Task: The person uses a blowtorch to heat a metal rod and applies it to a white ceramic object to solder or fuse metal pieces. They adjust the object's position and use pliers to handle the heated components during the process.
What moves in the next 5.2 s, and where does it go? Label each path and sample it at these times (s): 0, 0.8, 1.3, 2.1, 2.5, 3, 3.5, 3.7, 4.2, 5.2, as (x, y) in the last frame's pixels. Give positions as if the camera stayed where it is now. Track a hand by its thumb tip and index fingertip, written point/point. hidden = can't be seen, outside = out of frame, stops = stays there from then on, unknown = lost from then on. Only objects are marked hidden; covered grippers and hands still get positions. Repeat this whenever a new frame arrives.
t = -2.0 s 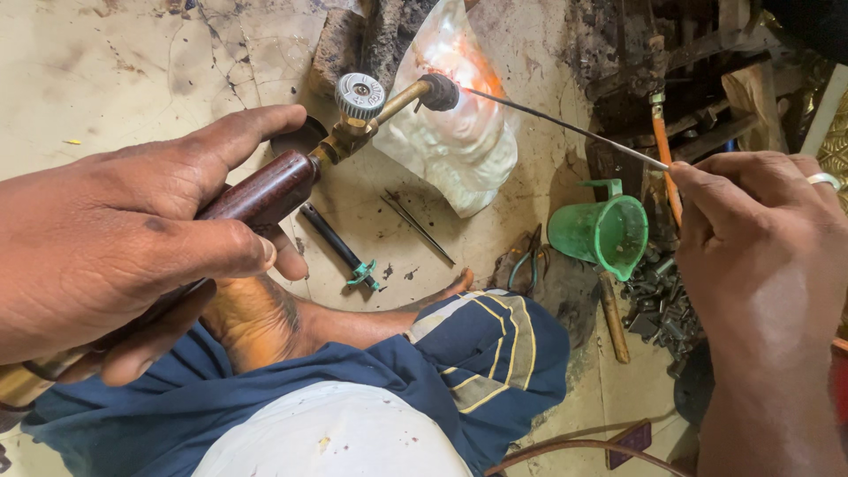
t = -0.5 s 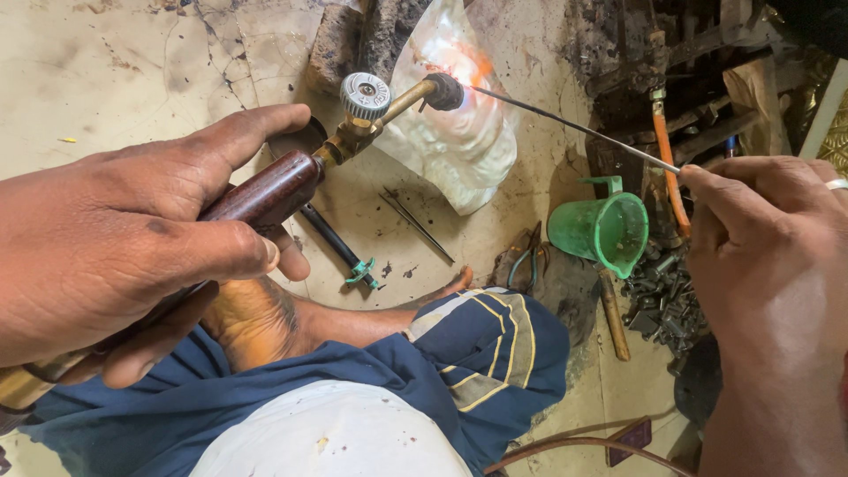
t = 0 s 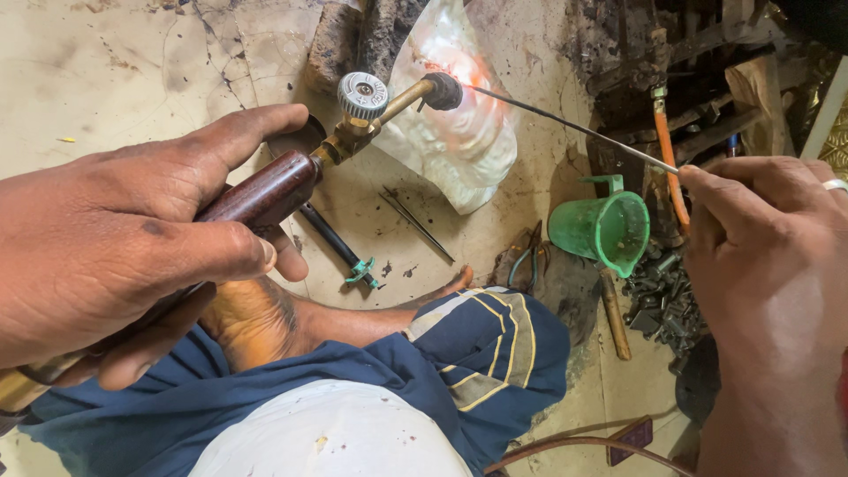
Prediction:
brass blowtorch with brown handle: (298, 172) (298, 169) (295, 164) (288, 167) (291, 168) (291, 169) (287, 164) (283, 163) (275, 161) (276, 164)
left hand: (248, 256)/(290, 127) (232, 258)/(289, 122) (228, 256)/(287, 122) (221, 257)/(278, 121) (224, 261)/(280, 124) (225, 259)/(281, 121) (222, 257)/(283, 115) (212, 255)/(273, 116) (202, 263)/(273, 121) (206, 266)/(277, 126)
right hand: (702, 189)/(694, 176) (699, 190)/(696, 179) (703, 185)/(696, 176) (697, 177)/(689, 175) (701, 187)/(696, 176) (698, 176)/(687, 176) (698, 189)/(695, 174) (704, 179)/(692, 177) (683, 176)/(683, 175) (682, 173)/(676, 170)

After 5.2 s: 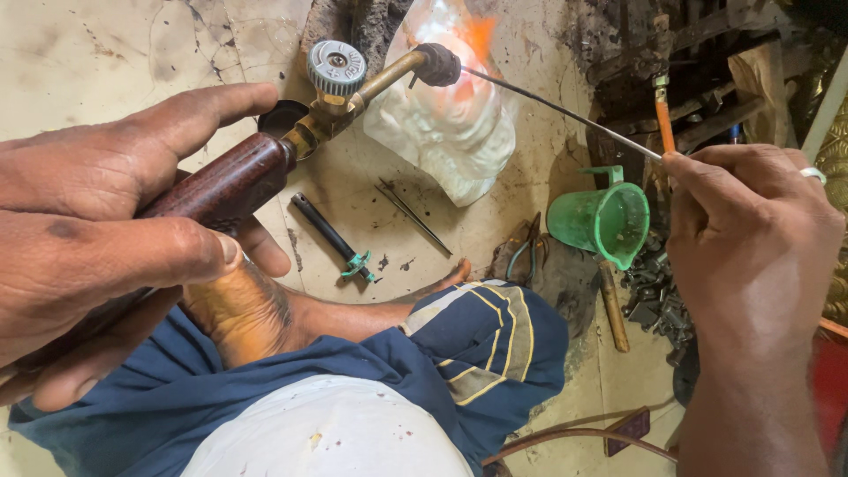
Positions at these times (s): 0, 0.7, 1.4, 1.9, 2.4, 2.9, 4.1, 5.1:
brass blowtorch with brown handle: (269, 158) (255, 158) (260, 153) (260, 154) (256, 155) stops
left hand: (197, 261)/(270, 119) (190, 259)/(243, 109) (185, 262)/(250, 113) (181, 265)/(245, 113) (179, 264)/(247, 110) (179, 264)/(250, 109) (181, 264)/(244, 108) (181, 261)/(244, 107)

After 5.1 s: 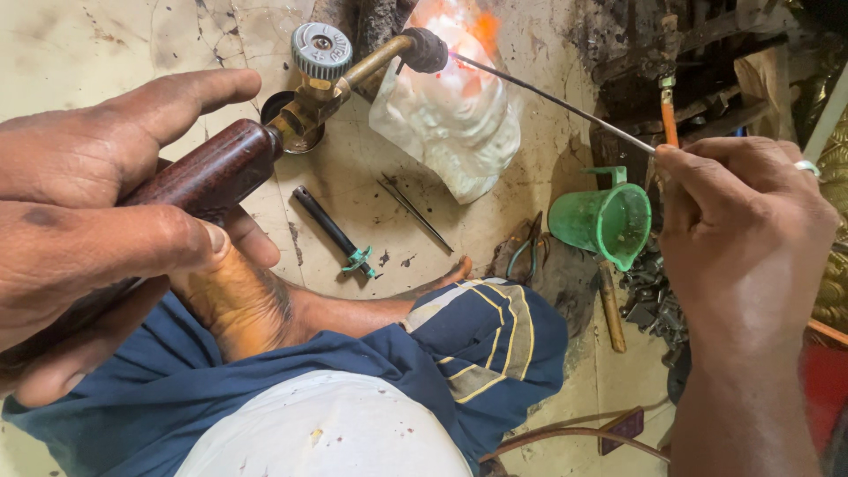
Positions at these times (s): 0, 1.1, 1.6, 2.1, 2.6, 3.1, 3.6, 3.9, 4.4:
brass blowtorch with brown handle: (254, 144) (230, 129) (193, 121) (209, 121) (233, 144) (231, 146) (234, 147) (238, 147) (233, 142)
left hand: (183, 249)/(249, 96) (175, 243)/(204, 84) (133, 246)/(159, 75) (152, 246)/(177, 74) (172, 266)/(204, 111) (177, 261)/(198, 109) (173, 261)/(208, 106) (178, 260)/(201, 110) (179, 254)/(202, 103)
right hand: (682, 163)/(678, 159) (678, 166)/(666, 155) (670, 165)/(656, 157) (668, 172)/(660, 164) (672, 183)/(664, 172) (663, 180)/(659, 171) (666, 183)/(663, 169) (668, 182)/(665, 171) (670, 188)/(662, 181)

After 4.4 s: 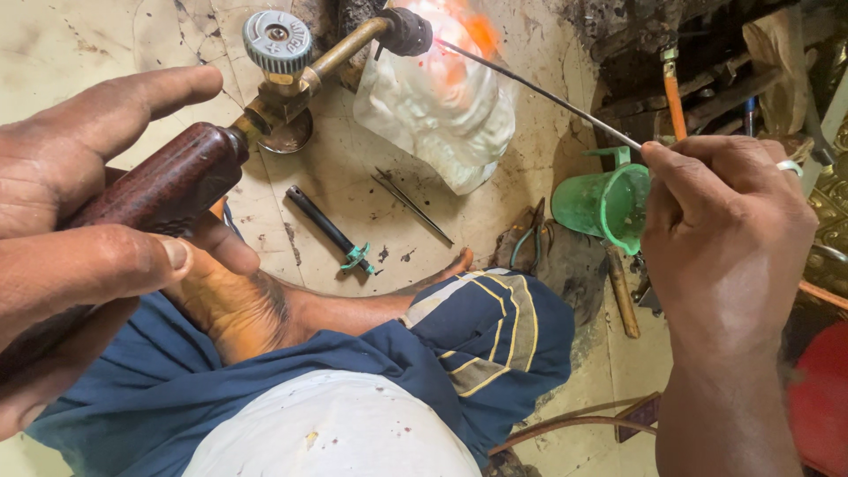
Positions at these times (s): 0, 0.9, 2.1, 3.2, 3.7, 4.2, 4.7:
brass blowtorch with brown handle: (216, 150) (155, 171) (344, 339) (232, 297) (407, 275) (149, 238) (193, 216)
long thin metal rod: (546, 94) (593, 262) (424, 235) stops
metal tweezers: (412, 205) (412, 205) (412, 205) (412, 205) (412, 205) (412, 205) (440, 157)
left hand: (170, 263)/(184, 114) (130, 313)/(147, 68) (318, 399)/(292, 270) (239, 362)/(163, 232) (312, 307)/(302, 248) (186, 284)/(152, 201) (207, 280)/(142, 165)
right hand: (664, 163)/(655, 156) (617, 296)/(618, 283) (427, 341)/(429, 271) (340, 344)/(341, 260) (361, 300)/(349, 252) (436, 242)/(446, 219) (467, 198)/(467, 195)

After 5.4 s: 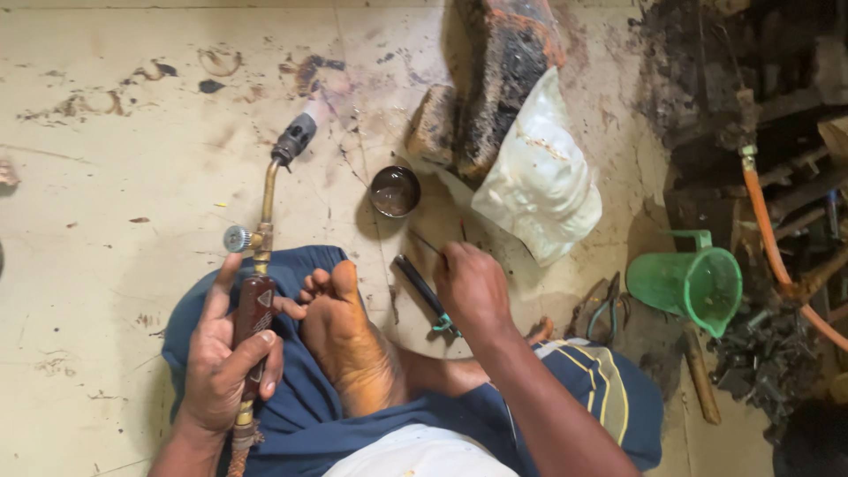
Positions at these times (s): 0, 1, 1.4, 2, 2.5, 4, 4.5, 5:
metal tweezers: (435, 250) (434, 247) (442, 254) (605, 274) (635, 214) (630, 201) (622, 198) (651, 197)
left hand: (266, 337)/(233, 254) (268, 330)/(242, 248) (267, 330)/(241, 250) (269, 327)/(248, 247) (266, 324)/(244, 248) (255, 326)/(233, 247) (256, 326)/(233, 246) (267, 323)/(273, 260)
right hand: (437, 254)/(442, 255) (443, 257)/(447, 264) (446, 268)/(447, 264) (598, 270)/(597, 257) (633, 241)/(638, 229) (643, 232)/(640, 213) (637, 224)/(633, 209) (660, 235)/(658, 222)

